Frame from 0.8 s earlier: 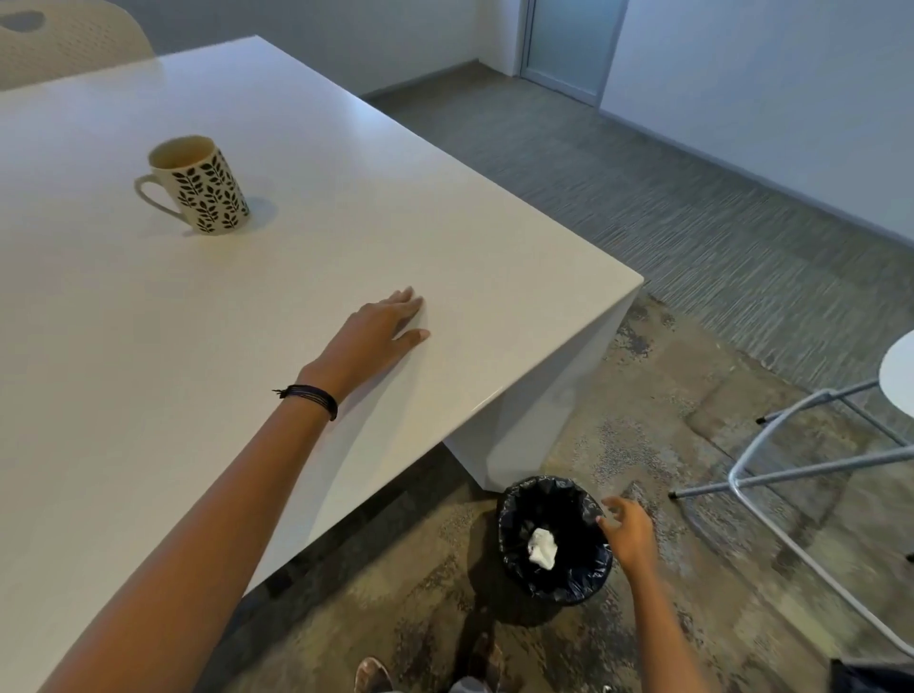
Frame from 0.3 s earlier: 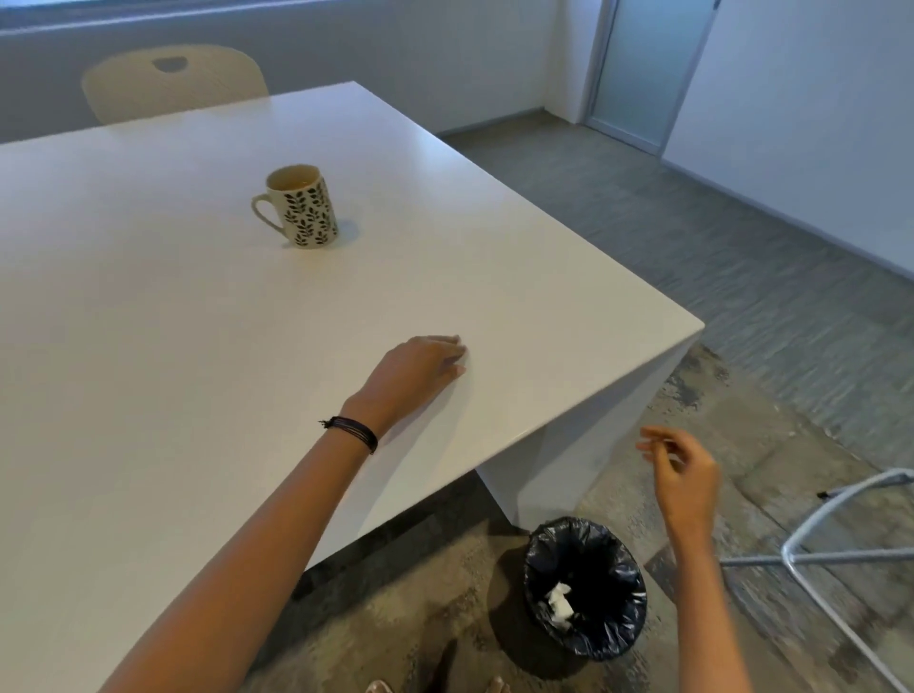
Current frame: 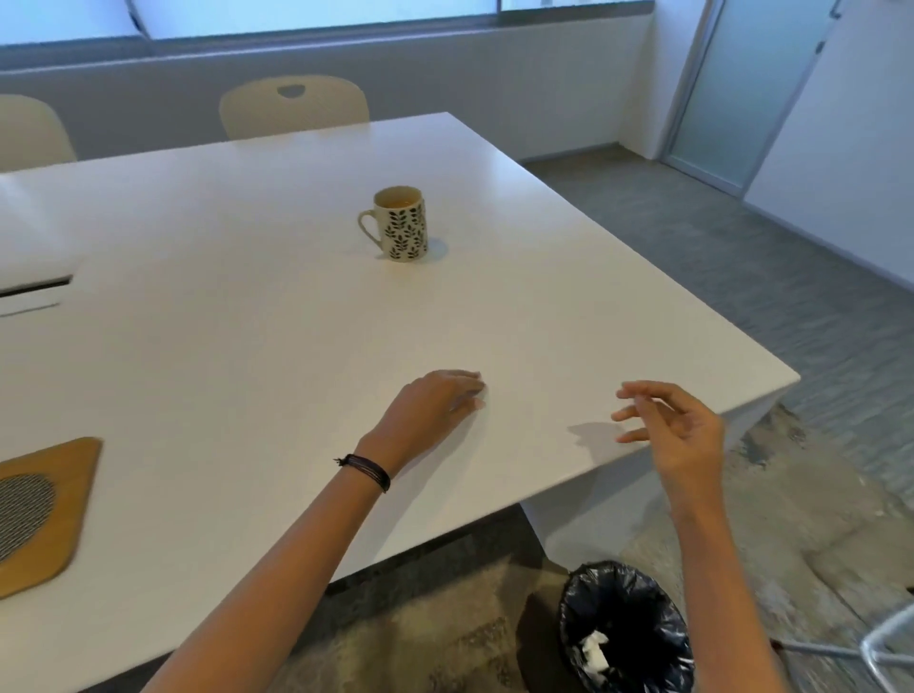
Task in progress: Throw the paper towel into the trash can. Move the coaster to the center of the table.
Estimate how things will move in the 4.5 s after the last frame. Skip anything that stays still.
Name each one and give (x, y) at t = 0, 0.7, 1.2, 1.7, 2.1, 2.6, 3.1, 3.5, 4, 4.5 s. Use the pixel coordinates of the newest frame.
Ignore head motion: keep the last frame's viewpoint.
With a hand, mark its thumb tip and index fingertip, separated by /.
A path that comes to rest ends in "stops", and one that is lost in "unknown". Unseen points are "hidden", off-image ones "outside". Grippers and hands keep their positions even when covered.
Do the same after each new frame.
square wooden coaster with mesh center: (21, 514) (21, 514) (21, 514) outside outside outside (77, 479) (242, 417) (319, 400) (325, 395)
left hand: (478, 397)/(486, 381) (181, 403)/(194, 386) outside outside outside outside outside (155, 415)/(150, 398) (240, 402)/(239, 386) (251, 397)/(250, 378)
right hand: (634, 393)/(623, 386) (287, 427)/(270, 418) (154, 469)/(152, 456) (80, 489)/(63, 495) (80, 470)/(62, 473) (63, 477)/(70, 472) (151, 422)/(149, 424) (285, 373)/(294, 376) (359, 358)/(365, 361) (359, 350)/(365, 349)

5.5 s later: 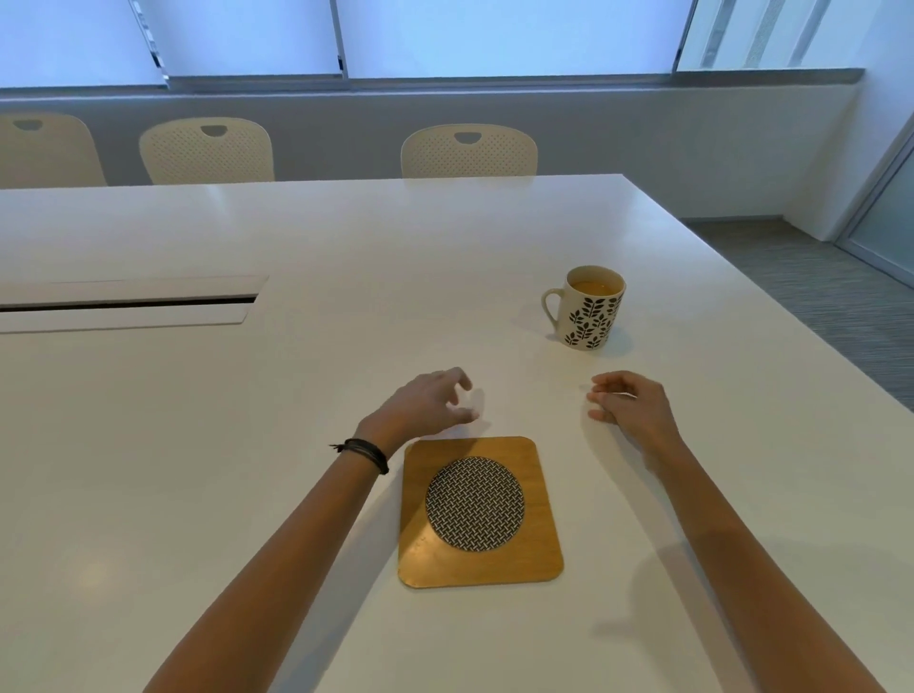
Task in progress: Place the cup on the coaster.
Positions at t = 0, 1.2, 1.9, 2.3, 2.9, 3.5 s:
white mug with black leaf pattern: (588, 307) (591, 304) (545, 316) (505, 357) (487, 439) (482, 463)
left hand: (477, 412)/(468, 387) (585, 331)/(578, 304) (533, 348)/(530, 314) (495, 392)/(490, 354) (480, 478)/(471, 429) (474, 508)/(466, 453)
right hand: (595, 397)/(591, 385) (577, 340)/(594, 301) (530, 357)/(552, 301) (490, 404)/(513, 339) (468, 493)/(495, 410) (463, 521)/(493, 433)

